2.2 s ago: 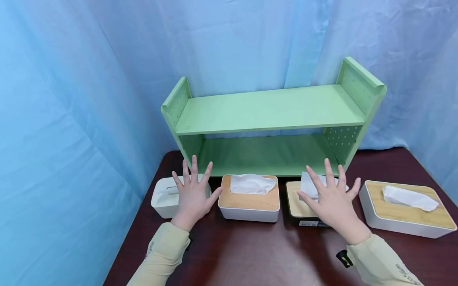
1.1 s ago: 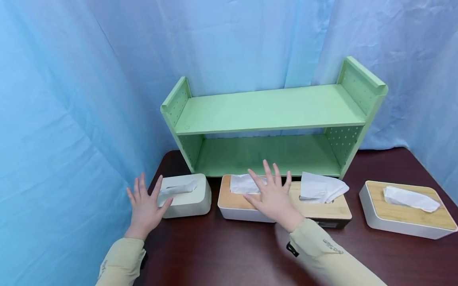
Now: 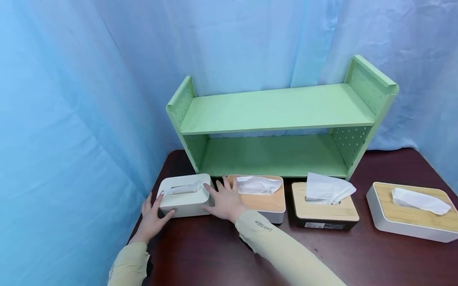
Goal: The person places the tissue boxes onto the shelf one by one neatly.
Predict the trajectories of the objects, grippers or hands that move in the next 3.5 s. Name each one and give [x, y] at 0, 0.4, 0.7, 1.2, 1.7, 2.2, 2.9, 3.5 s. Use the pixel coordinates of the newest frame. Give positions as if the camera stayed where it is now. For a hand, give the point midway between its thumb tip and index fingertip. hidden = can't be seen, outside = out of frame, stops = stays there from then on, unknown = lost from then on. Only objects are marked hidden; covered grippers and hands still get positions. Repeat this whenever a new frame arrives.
all-white tissue box: [185, 195] [185, 196] [185, 196] [179, 183] [187, 175] [204, 169] [233, 147] [237, 128]
left hand: [173, 201] [173, 199] [173, 199] [165, 191] [170, 187] [186, 181] [208, 160] [213, 137]
right hand: [207, 194] [205, 199] [203, 202] [199, 193] [213, 179] [231, 175] [261, 156] [265, 137]

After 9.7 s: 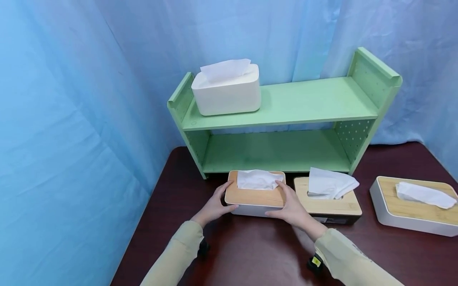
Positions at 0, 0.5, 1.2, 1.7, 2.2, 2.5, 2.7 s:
white tissue box with orange wooden lid: [255, 193] [255, 194] [255, 193] [254, 185] [264, 169] [274, 158] [282, 151]
left hand: [240, 191] [240, 190] [239, 190] [236, 185] [239, 174] [245, 165] [251, 158]
right hand: [274, 195] [274, 194] [273, 193] [274, 186] [286, 172] [298, 162] [308, 155]

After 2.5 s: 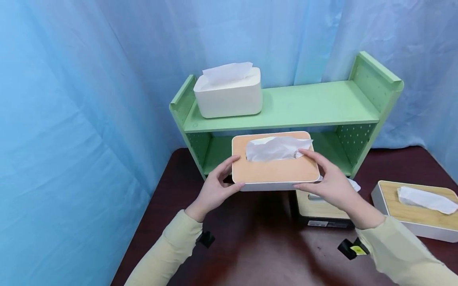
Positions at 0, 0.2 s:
white tissue box with orange wooden lid: [275, 161] [283, 154]
right hand: [299, 165] [309, 158]

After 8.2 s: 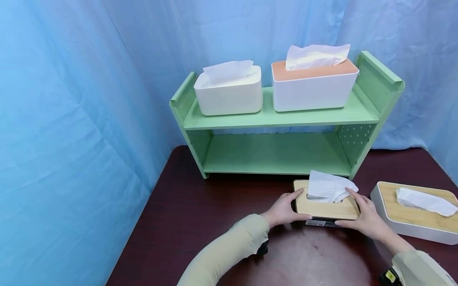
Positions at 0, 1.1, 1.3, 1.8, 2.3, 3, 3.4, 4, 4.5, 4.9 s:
black tissue box with bamboo lid: [326, 203] [326, 202] [323, 203] [303, 200] [279, 197] [247, 185] [240, 178] [238, 173] [237, 167] [237, 162]
left hand: [309, 201] [310, 203] [308, 203] [288, 202] [266, 200] [235, 191] [229, 185] [229, 180] [226, 172] [225, 166]
right hand: [344, 204] [339, 205] [336, 205] [318, 205] [296, 200] [265, 188] [256, 181] [254, 176] [252, 167] [255, 164]

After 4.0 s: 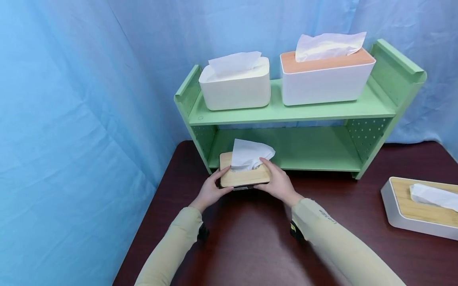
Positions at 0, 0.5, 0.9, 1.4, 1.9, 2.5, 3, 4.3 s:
black tissue box with bamboo lid: [245, 170] [243, 163] [243, 158] [243, 158] [242, 155] [239, 148] stops
left hand: [235, 176] [232, 168] [231, 162] [233, 174] [238, 178] [237, 169] [237, 163] [276, 182]
right hand: [261, 172] [258, 163] [262, 160] [267, 173] [263, 182] [257, 172] [255, 168] [319, 182]

